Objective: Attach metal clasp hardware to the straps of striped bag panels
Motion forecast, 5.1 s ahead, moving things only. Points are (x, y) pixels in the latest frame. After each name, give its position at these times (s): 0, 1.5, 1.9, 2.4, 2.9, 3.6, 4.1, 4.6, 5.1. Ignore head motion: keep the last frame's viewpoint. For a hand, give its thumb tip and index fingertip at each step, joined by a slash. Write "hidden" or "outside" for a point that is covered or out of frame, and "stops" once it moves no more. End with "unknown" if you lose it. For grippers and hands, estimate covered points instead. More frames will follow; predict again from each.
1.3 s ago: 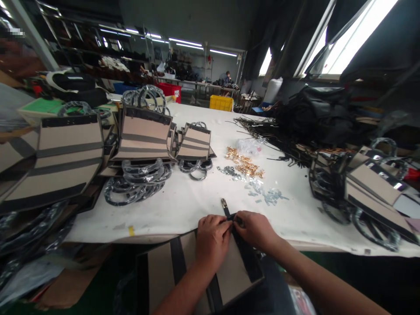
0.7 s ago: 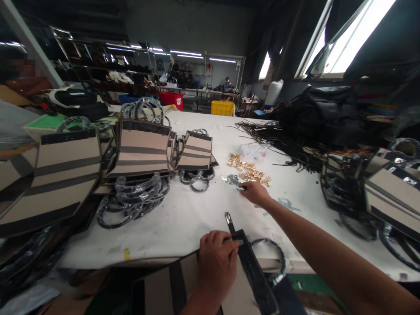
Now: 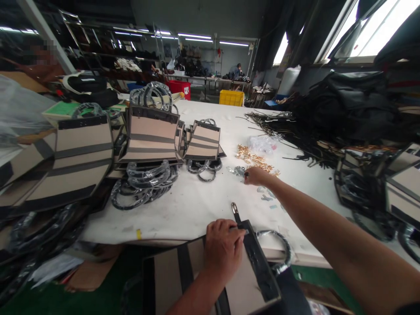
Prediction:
striped bag panel with handles: (207, 276) (209, 280) (209, 282) (213, 280) (214, 282) (223, 291) (221, 286) stops
dark-handled metal hand tool: hidden hidden hidden (263, 224) (257, 223) (267, 221) (274, 216) (248, 230) (273, 217)
square metal backing plate: (244, 175) (255, 258) (257, 263) (257, 256) stops
left hand: (238, 237)/(246, 235) (244, 238)/(248, 234) (244, 237)/(247, 235) (245, 235)/(247, 233) (240, 232)/(238, 218) (245, 230)/(233, 232) (244, 229)/(235, 234) unknown
right hand: (248, 183)/(246, 181) (260, 255)/(256, 257) (259, 250)/(261, 251) (273, 195)/(275, 212) (244, 217)/(253, 235) (263, 203)/(267, 223) (258, 204)/(265, 224) (234, 223)/(247, 240) (266, 203)/(274, 223)

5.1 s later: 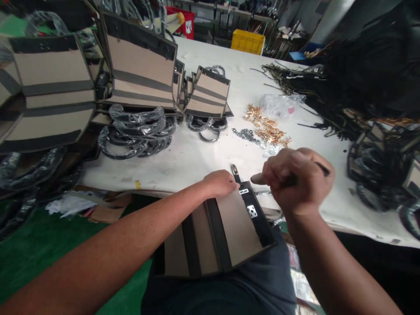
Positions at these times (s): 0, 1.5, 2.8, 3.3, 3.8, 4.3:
striped bag panel with handles: (213, 233) (209, 228) (208, 230) (206, 228) (204, 230) (203, 234)
dark-handled metal hand tool: (283, 178) (265, 180) (276, 203) (263, 209) (245, 233) (273, 218)
square metal backing plate: (251, 211) (253, 212) (252, 213) (251, 216) (251, 219) (251, 222)
left hand: (239, 188)/(230, 194) (254, 263)/(255, 221) (254, 258)/(257, 219) (249, 259)/(255, 220) stops
right hand: (279, 161)/(282, 184) (252, 170)/(255, 187) (296, 185)/(295, 197) (253, 198)/(260, 218) (230, 226)/(242, 241) (265, 202)/(270, 223)

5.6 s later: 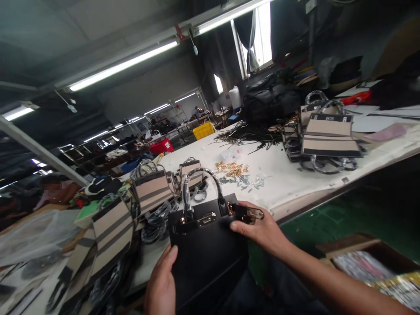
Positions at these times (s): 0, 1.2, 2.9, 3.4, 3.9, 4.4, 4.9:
striped bag panel with handles: (209, 258) (213, 240) hidden hidden (259, 236) (265, 234) (264, 223)
dark-handled metal hand tool: (249, 215) hidden hidden hidden (241, 214) (238, 211) (238, 204)
left hand: (178, 256)/(175, 252) (172, 209)/(182, 208) unknown
right hand: (233, 222)/(231, 209) (236, 191)/(246, 208) unknown

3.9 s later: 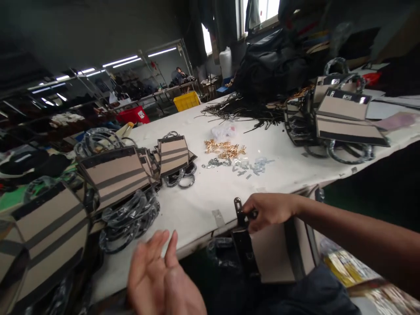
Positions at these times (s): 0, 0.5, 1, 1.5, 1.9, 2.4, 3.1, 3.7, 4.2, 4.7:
striped bag panel with handles: (282, 249) (282, 241) (276, 223) (277, 216) (276, 215) (277, 218) (275, 222) (278, 219) (283, 216) (284, 215)
dark-handled metal hand tool: (251, 215) (243, 208) (238, 195) (253, 202) (248, 209) (237, 211) (233, 215) (250, 202) hidden hidden
left hand: (170, 262)/(151, 244) (206, 251)/(206, 248) (237, 242)/(236, 231) (235, 226)/(238, 232) (236, 225)/(238, 233) (239, 230)/(242, 239) (239, 232)/(241, 240) (240, 231)/(243, 236) (227, 246)/(221, 241) (238, 223)/(232, 203)
right hand: (255, 233)/(252, 230) (245, 225)/(241, 223) (237, 206)/(235, 206) (244, 188)/(251, 202) (252, 184)/(259, 198) (225, 209)/(237, 222) (221, 214)/(235, 228) (234, 203)/(246, 213) (241, 207)/(237, 204) (241, 210)/(239, 206)

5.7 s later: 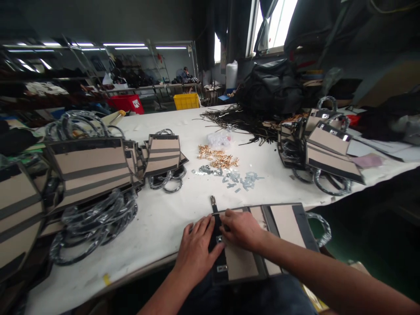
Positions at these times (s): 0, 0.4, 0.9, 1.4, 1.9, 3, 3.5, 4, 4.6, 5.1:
striped bag panel with handles: (262, 241) (266, 242) (268, 242) (270, 243) (271, 243) (269, 243) (268, 241) (270, 242) (273, 243) (274, 241)
dark-handled metal hand tool: hidden (244, 188) (231, 199) (220, 211) (222, 213) (218, 212) (225, 210) (208, 209) (217, 210) (218, 201)
small slotted metal backing plate: hidden (236, 190) (222, 205) (215, 219) (216, 221) hidden hidden hidden (217, 221) (218, 219)
left hand: (219, 242)/(216, 219) (220, 244)/(215, 219) (218, 240)/(215, 219) (217, 239)/(214, 219) (216, 233)/(217, 219) (213, 224)/(216, 219) (217, 221)/(210, 227) (215, 214)/(211, 217) (217, 220)/(211, 223) (217, 218)/(214, 220)
right hand: (222, 225)/(222, 221) (239, 190)/(237, 191) (227, 205)/(226, 207) (220, 221)/(218, 223) (221, 220)/(220, 221) (212, 199)/(219, 214) (215, 206)/(220, 220) (193, 207)/(205, 222) (211, 196)/(220, 210) (211, 186)/(219, 202)

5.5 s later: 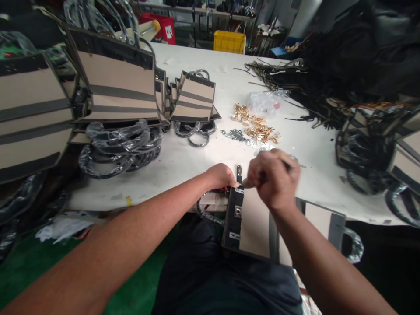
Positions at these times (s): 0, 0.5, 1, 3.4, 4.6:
striped bag panel with handles: (283, 229) (284, 236) (274, 227) outside hidden
dark-handled metal hand tool: (264, 175) (253, 177) (277, 188) (332, 179) hidden
striped bag panel with handles: (194, 98) (194, 98) (194, 98) (196, 88) hidden
left hand: (238, 189)/(233, 190) (237, 188)/(232, 189) (237, 186)/(232, 186) (193, 129)/(194, 123) (45, 278)/(160, 226)
right hand: (258, 157)/(262, 179) (243, 165)/(250, 184) (261, 182)/(264, 194) (313, 175)/(316, 170) unknown

